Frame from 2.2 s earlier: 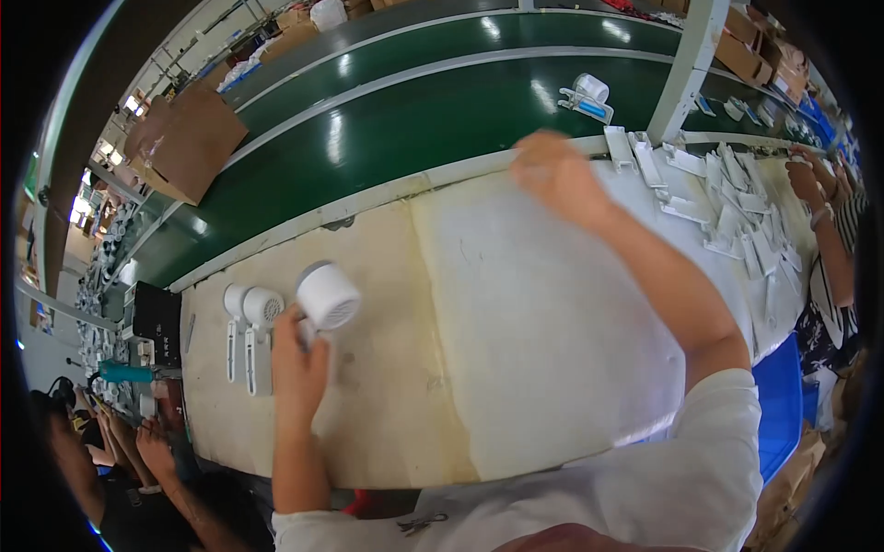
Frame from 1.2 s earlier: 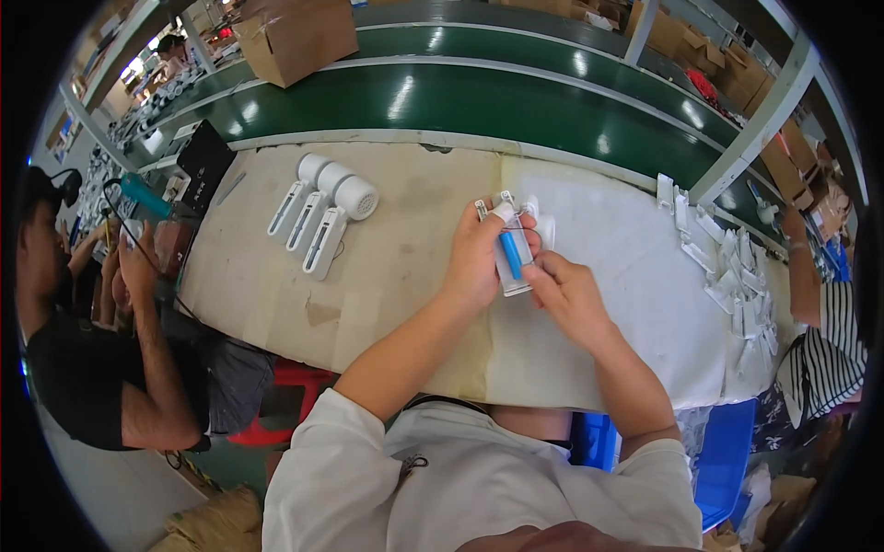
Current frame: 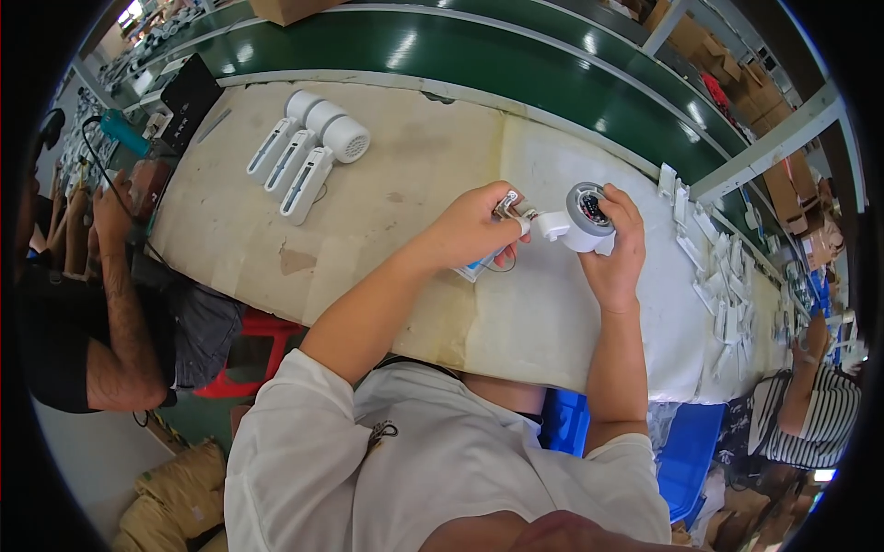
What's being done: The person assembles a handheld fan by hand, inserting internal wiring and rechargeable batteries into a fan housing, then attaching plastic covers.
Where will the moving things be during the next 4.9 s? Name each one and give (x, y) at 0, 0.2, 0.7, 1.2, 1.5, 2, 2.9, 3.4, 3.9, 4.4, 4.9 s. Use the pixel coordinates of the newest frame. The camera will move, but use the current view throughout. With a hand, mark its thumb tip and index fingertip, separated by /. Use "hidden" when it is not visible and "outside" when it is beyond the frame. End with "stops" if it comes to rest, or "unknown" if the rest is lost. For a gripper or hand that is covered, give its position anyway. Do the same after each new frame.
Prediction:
white handheld fan: (536, 229) (530, 225) (546, 261) (552, 231) (537, 222) (536, 214) (494, 188) (491, 204) (365, 155) (360, 167) (354, 178)
white plastic handle cover: (667, 181) (667, 181) (667, 181) (669, 179) (659, 166) (614, 269) (530, 219) (518, 244) hidden hidden hidden
left hand: (520, 225)/(523, 215) (516, 228)/(518, 215) (530, 283)/(529, 265) (544, 244)/(551, 234) (527, 230)/(533, 218) (534, 215)/(542, 204) (496, 191)/(495, 170) (485, 191)/(490, 170) (363, 157)/(364, 120) (605, 396)/(599, 365) (597, 404)/(584, 362)
right hand: (580, 230)/(602, 202) (578, 233)/(597, 200) (581, 259)/(569, 215) (661, 177)/(670, 179) (660, 179)/(670, 169) (637, 278)/(612, 256) (526, 233)/(556, 190) (514, 268)/(532, 271) (676, 408)/(688, 408) (619, 427)/(620, 435) (606, 420)/(594, 412)

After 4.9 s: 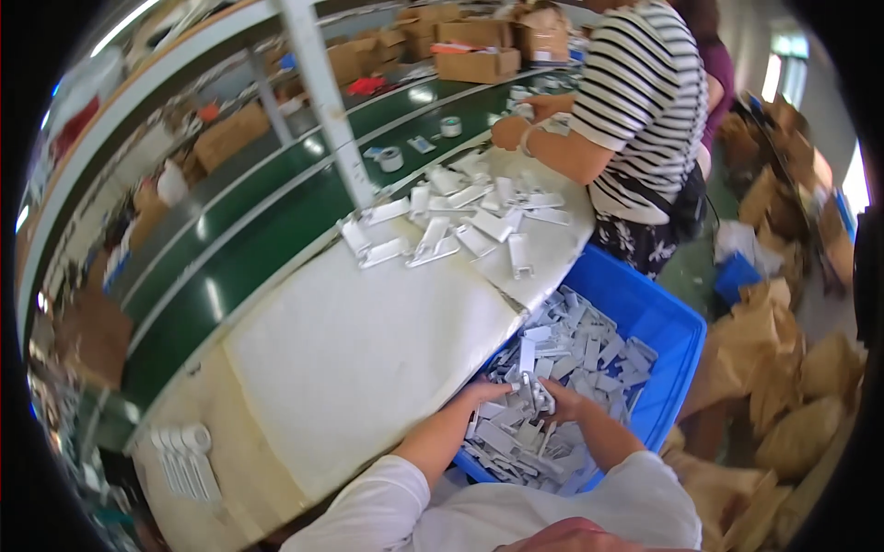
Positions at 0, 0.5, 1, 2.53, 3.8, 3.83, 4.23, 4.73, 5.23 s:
bunch of white plastic covers: (522, 393) (548, 393) (575, 293) hidden (391, 314) (391, 314) (391, 314) hidden hidden
bunch of white plastic covers: hidden hidden hidden (546, 424) (520, 408) (519, 406) (419, 362) (339, 325) (345, 358)
left hand: (514, 387)/(479, 374) (544, 389)/(522, 368) (546, 327)/(513, 268) (510, 395)/(493, 403) (566, 413)/(557, 367) (573, 412)/(565, 363) (561, 336)/(542, 261) (373, 279)/(374, 259) (356, 311)/(358, 296)
right hand: (534, 386)/(532, 386) (557, 374)/(539, 380) (586, 276)/(556, 270) (593, 405)/(601, 427) (553, 387)/(520, 396) (558, 386)/(524, 394) (569, 273)/(532, 278) (465, 199)/(456, 204) (614, 280)/(612, 273)

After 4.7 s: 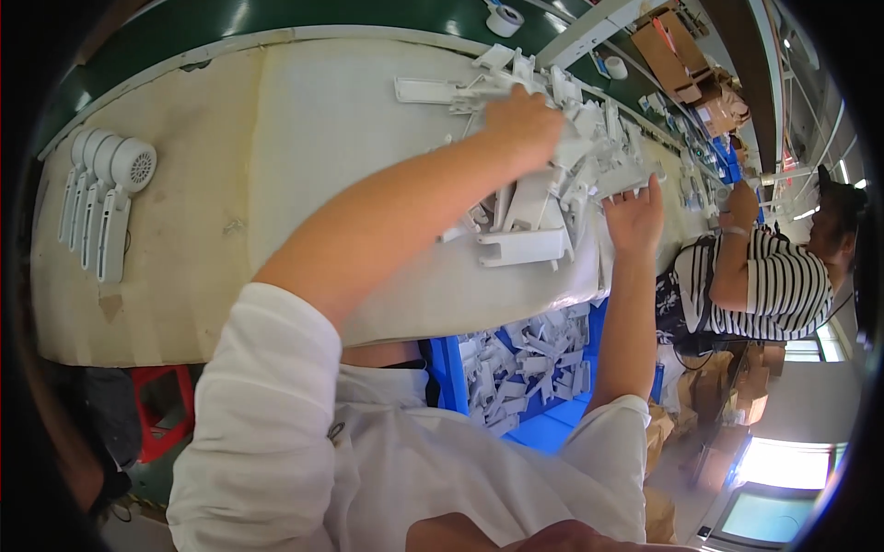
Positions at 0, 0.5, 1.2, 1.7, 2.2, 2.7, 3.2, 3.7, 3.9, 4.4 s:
white handheld fan: (501, 18) (501, 18) (501, 18) (501, 18) (501, 18) (501, 18) (501, 18) outside outside (257, 57)
bunch of white plastic covers: (552, 186) (515, 222) (515, 222) (515, 222) (515, 222) (515, 222) hidden hidden hidden hidden
bunch of white plastic covers: hidden hidden (496, 387) (485, 366) (507, 362) (664, 275) (491, 129) hidden hidden hidden
left hand: (534, 143)/(549, 128) (528, 168)/(543, 157) (454, 368)/(455, 359) (470, 351)/(470, 333) (495, 379)/(519, 342) (610, 348)/(669, 321) (444, 182)/(458, 112) (372, 142)/(377, 114) (377, 142)/(383, 121) (296, 83)/(346, 88)
right hand: (655, 179)/(633, 166) (637, 323)/(637, 315) (523, 382)/(521, 392) (485, 366)/(468, 363) (517, 354)/(498, 344) (659, 325)/(647, 294) (526, 143)/(533, 103) (424, 10)/outside (418, 12)/outside (411, 47)/(330, 22)

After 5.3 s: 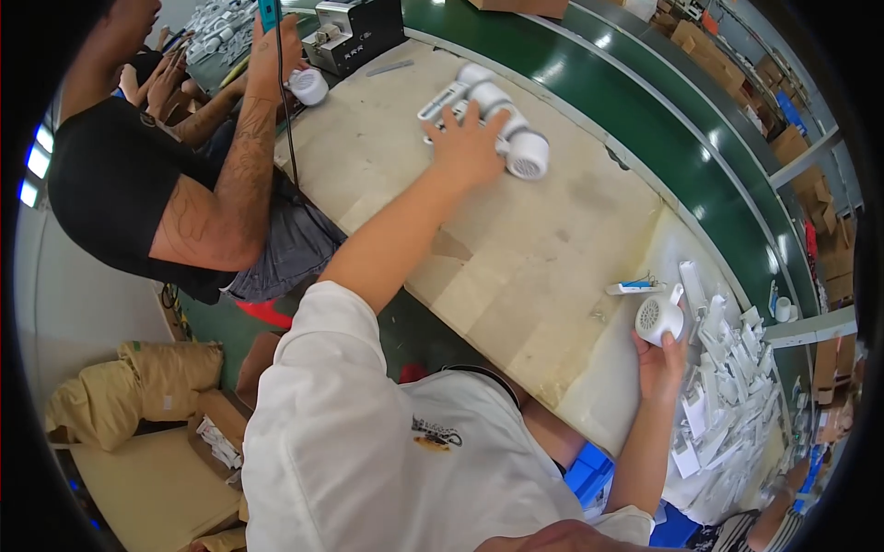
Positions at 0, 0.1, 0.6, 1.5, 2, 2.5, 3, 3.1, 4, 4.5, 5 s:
white handheld fan: (453, 91) (429, 76) (398, 56) (398, 56) (398, 56) hidden hidden hidden hidden hidden hidden
white handheld fan: (472, 106) (448, 89) (394, 76) stops
white handheld fan: (497, 126) (473, 109) (410, 88) stops
white handheld fan: (508, 160) (483, 136) (428, 102) stops
white handheld fan: (652, 305) (650, 303) (678, 301) (675, 330) (674, 332) (664, 358) (671, 285) (667, 273) (643, 232) stops
white plastic handle cover: (690, 312) (690, 312) (690, 312) (690, 312) (690, 312) (690, 312) (694, 256) (698, 253) (644, 297) (640, 267) (627, 269)
left hand: (496, 160)/(499, 114) (475, 137)/(473, 95) (613, 190)/(617, 201) (650, 317)/(655, 314) (638, 338)/(641, 319) (633, 372)/(635, 355) (665, 284)/(668, 290) (661, 273)/(665, 275) (639, 233)/(646, 227) (648, 243)/(647, 221) (655, 238)/(662, 216)
right hand: (670, 333)/(676, 298) (669, 336)/(675, 300) (682, 355)/(688, 293) (685, 351)/(707, 343) (675, 368)/(713, 324) (676, 376)/(684, 331) (687, 275)/(701, 250) (688, 266)/(707, 242) (646, 330)/(672, 294) (658, 290)/(695, 271) (662, 304)/(665, 314)

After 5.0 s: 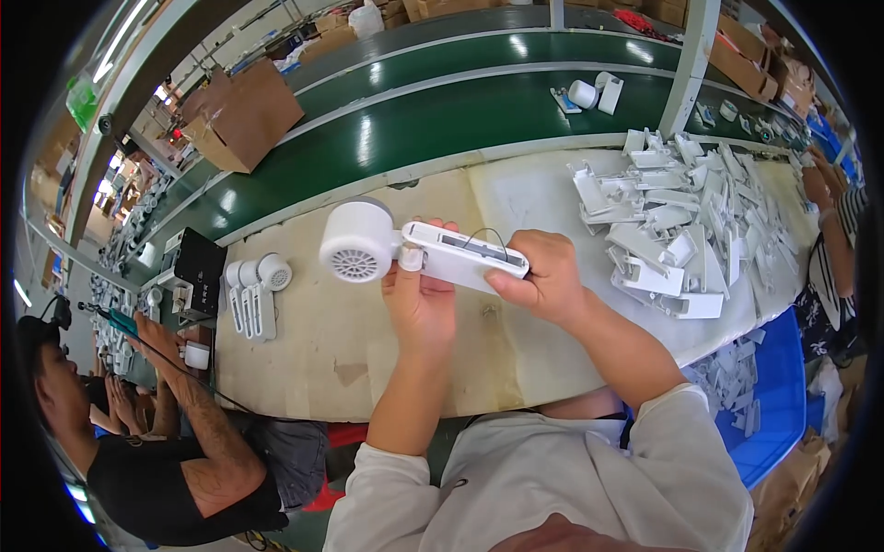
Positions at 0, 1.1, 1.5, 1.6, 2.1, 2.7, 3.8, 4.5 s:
white handheld fan: (414, 253) (292, 271) stops
white handheld fan: (576, 97) (576, 97) (542, 96) (533, 96) (411, 210) (473, 295) (502, 309) (418, 283)
left hand: (413, 251)/(410, 223) (295, 284)/(284, 267) (314, 274)/(304, 242) (319, 276)/(311, 248) (371, 223)/(419, 213) (506, 266)/(521, 265) (535, 319)/(530, 305) (458, 255)/(469, 242)
right hand: (483, 274)/(510, 267) (528, 161)/(534, 154) (554, 93)/(565, 78) (554, 99)/(559, 78) (521, 176)/(482, 126) (580, 227)/(546, 224) (561, 290)/(527, 262) (599, 267)/(565, 234)

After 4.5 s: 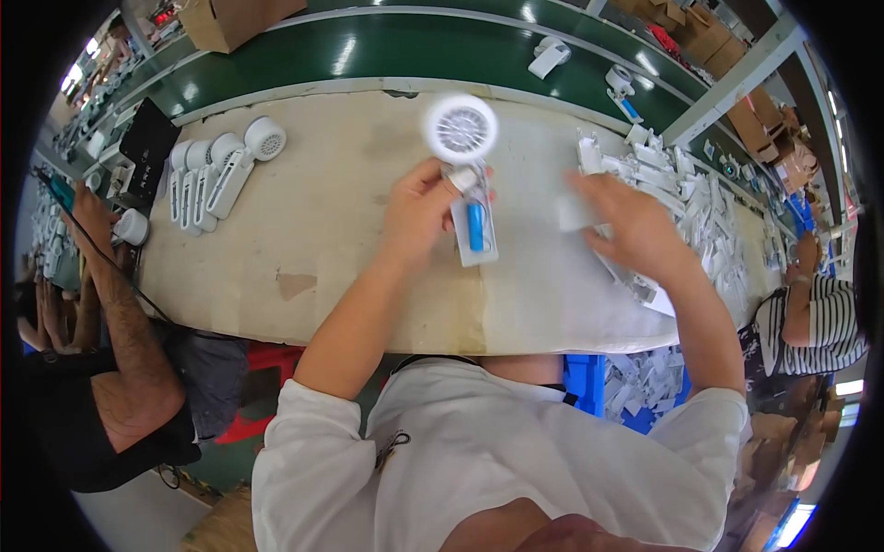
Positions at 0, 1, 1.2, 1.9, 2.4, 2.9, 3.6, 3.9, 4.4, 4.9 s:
white handheld fan: (467, 172) (441, 169) (439, 168) (406, 160) (318, 138) (264, 158) (259, 175) stops
white handheld fan: (548, 57) (548, 57) (548, 57) (548, 57) (548, 57) (497, 31) (429, 192) (462, 209) (468, 214) (525, 235)
white plastic handle cover: (580, 211) (478, 191) (479, 188) (451, 177) (316, 186) hidden hidden hidden hidden hidden
left hand: (462, 172)/(473, 163) (433, 172)/(438, 156) (438, 172)/(441, 152) (412, 166)/(405, 139) (315, 160)/(307, 133) (292, 171)/(281, 140) (412, 154)/(442, 153) (440, 164)/(468, 170) (463, 217)/(465, 204) (482, 262)/(476, 243)
right hand: (595, 231)/(574, 188) (496, 222)/(492, 163) (492, 217)/(492, 158) (476, 191)/(469, 194) (412, 159)/(411, 138) (489, 46)/(500, 45) (476, 249)/(468, 202) (491, 230)/(506, 165) (528, 207)/(529, 175) (524, 237)/(502, 194)

